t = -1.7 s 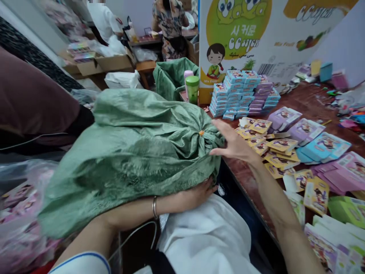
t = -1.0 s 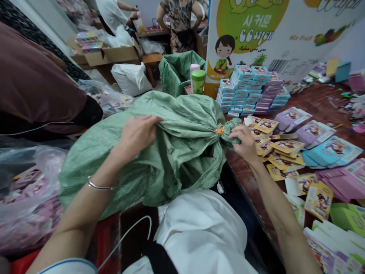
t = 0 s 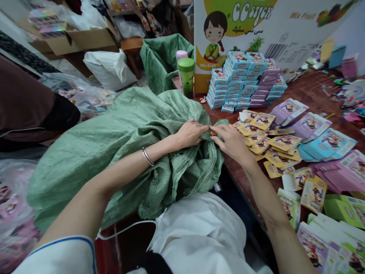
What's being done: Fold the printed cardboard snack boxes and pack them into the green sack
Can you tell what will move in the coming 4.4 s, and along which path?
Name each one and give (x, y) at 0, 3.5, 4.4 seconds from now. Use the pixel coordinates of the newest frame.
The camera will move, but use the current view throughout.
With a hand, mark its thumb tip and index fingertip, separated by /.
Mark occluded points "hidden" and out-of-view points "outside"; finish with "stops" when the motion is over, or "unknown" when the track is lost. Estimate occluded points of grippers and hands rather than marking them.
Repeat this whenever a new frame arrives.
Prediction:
orange string: (213, 132) (228, 111) (221, 148)
left hand: (199, 138)/(205, 133) (215, 141)/(216, 100) (209, 127)/(213, 118)
right hand: (214, 136)/(210, 127) (258, 83)/(257, 87) (208, 143)/(213, 150)

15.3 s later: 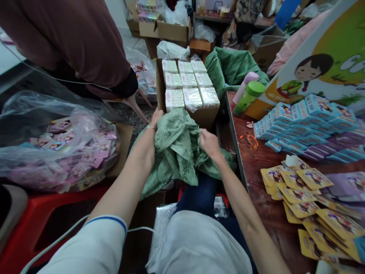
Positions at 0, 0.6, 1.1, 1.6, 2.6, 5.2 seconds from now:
green woven sack: (177, 148) (188, 142) (163, 127) (186, 140) (213, 156) (292, 258)
green drinking cup: (245, 102) (245, 102) (245, 102) (245, 102) (245, 102) outside
green cup lid: (255, 88) (255, 88) (255, 88) (255, 88) (255, 88) outside
right hand: (201, 132)/(200, 126) (208, 89)/(193, 84) (242, 114)/(233, 107) (235, 193)/(230, 164) (256, 150)/(254, 156) outside

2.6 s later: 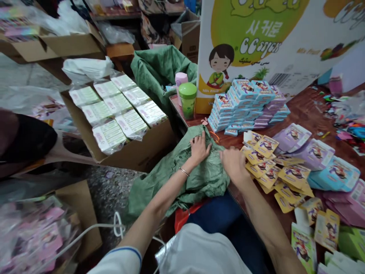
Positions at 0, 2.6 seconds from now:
green woven sack: (185, 175) (275, 266)
green drinking cup: (188, 104) outside
green cup lid: (188, 90) outside
left hand: (211, 144)/(204, 132) outside/(344, 269)
right hand: (218, 150)/(220, 154) outside/(290, 244)

